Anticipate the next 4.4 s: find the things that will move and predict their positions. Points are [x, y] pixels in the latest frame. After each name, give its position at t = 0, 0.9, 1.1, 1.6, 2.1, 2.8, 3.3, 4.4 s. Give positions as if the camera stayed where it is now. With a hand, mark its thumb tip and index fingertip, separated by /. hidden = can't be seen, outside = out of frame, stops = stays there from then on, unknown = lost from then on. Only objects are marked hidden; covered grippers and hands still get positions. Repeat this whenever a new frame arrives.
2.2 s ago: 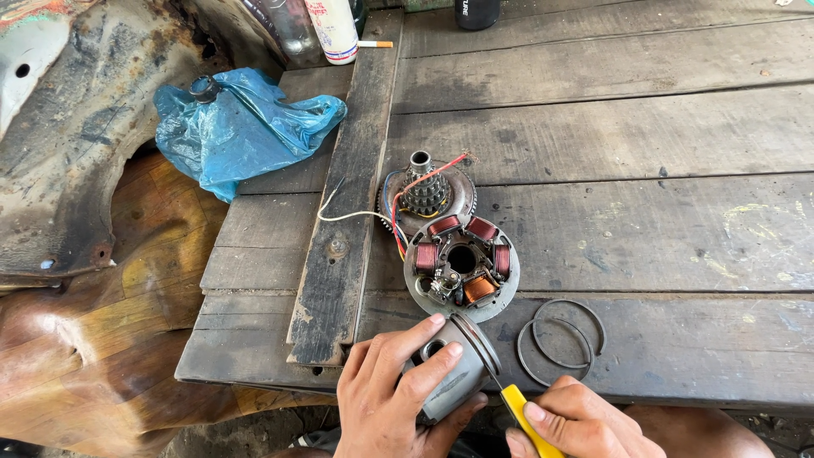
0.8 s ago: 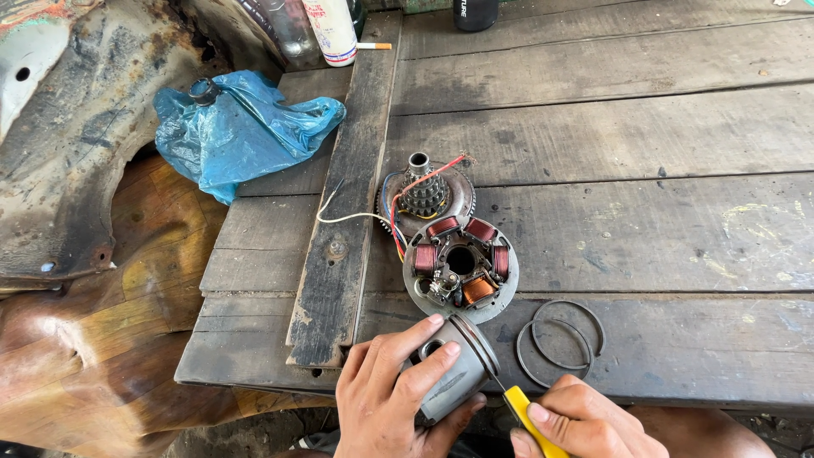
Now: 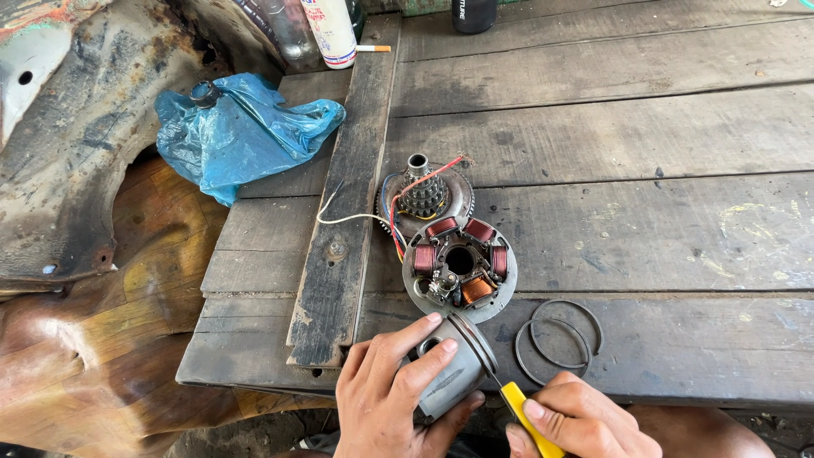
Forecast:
left hand: [481, 393]/[451, 347] [481, 391]/[446, 341] [481, 389]/[444, 340] stops

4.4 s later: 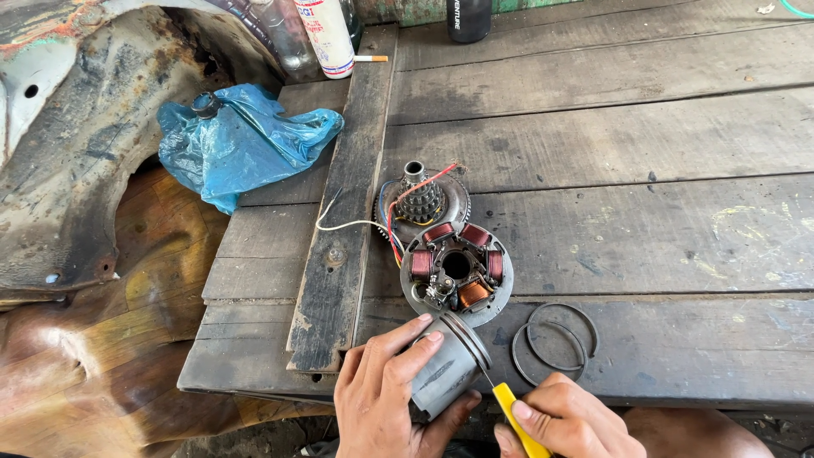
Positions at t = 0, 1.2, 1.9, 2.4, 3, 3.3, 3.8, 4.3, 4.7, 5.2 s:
yellow utility knife: [521, 425] [524, 425] [524, 426] [533, 423] [530, 429] [533, 427] [540, 425] [534, 427] stops
left hand: [476, 391]/[435, 340] [477, 392]/[436, 341] [477, 395]/[441, 344] [478, 395]/[446, 347] [478, 394]/[452, 353] stops

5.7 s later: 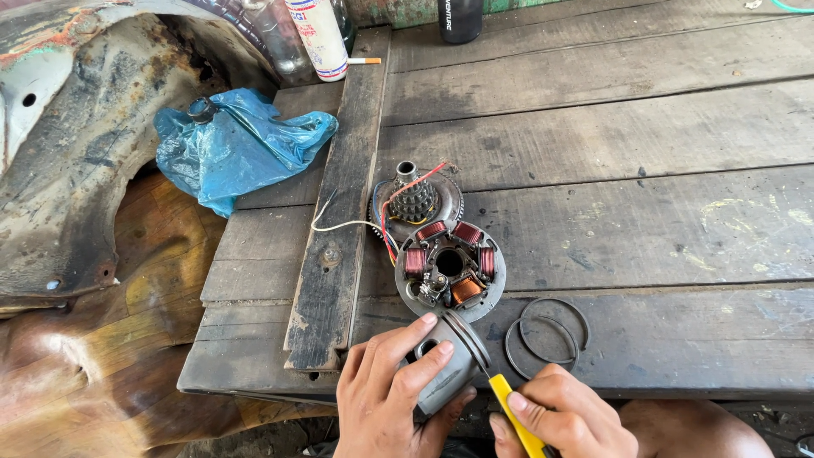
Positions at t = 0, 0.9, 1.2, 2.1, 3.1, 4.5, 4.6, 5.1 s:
yellow utility knife: [523, 421] [621, 433] outside [567, 447] [543, 438] [538, 442] stops
left hand: [471, 385]/[447, 349] [463, 384]/[445, 350] [467, 401]/[445, 350] [467, 400]/[430, 338] [467, 390]/[431, 337] stops
right hand: [492, 407]/[511, 403] [581, 421]/[601, 392] [641, 440]/[643, 359] [516, 426]/[537, 400] [500, 412]/[513, 396] [496, 415]/[511, 406] stops

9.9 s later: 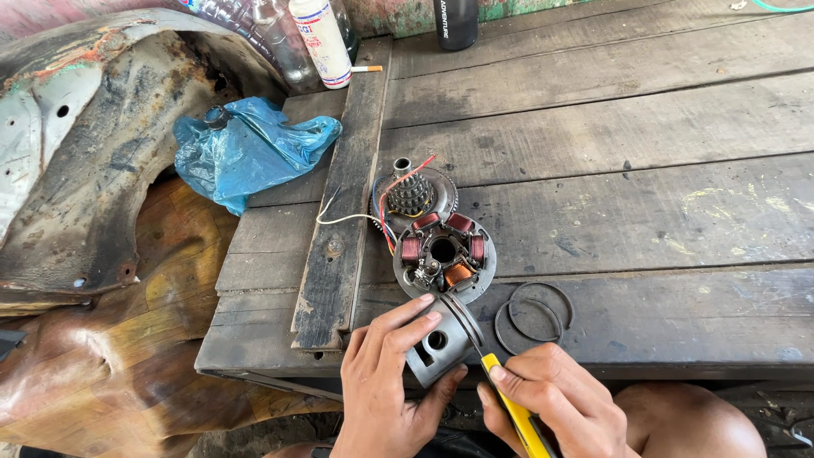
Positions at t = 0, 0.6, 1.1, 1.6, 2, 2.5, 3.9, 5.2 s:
yellow utility knife: [516, 408] [517, 408] [525, 407] [515, 410] [517, 410] [517, 410] [532, 409] [528, 394]
left hand: [462, 365]/[435, 319] [462, 366]/[437, 321] [463, 366]/[439, 323] [462, 366]/[440, 324] [460, 365]/[443, 325] [459, 367]/[443, 330] [458, 369]/[450, 337] [458, 370]/[435, 318]
right hand: [482, 382]/[496, 372] [482, 383]/[498, 373] [483, 382]/[498, 374] [481, 380]/[496, 373] [481, 378]/[494, 374] [483, 383]/[498, 376] [484, 383]/[499, 376] [499, 383]/[512, 357]

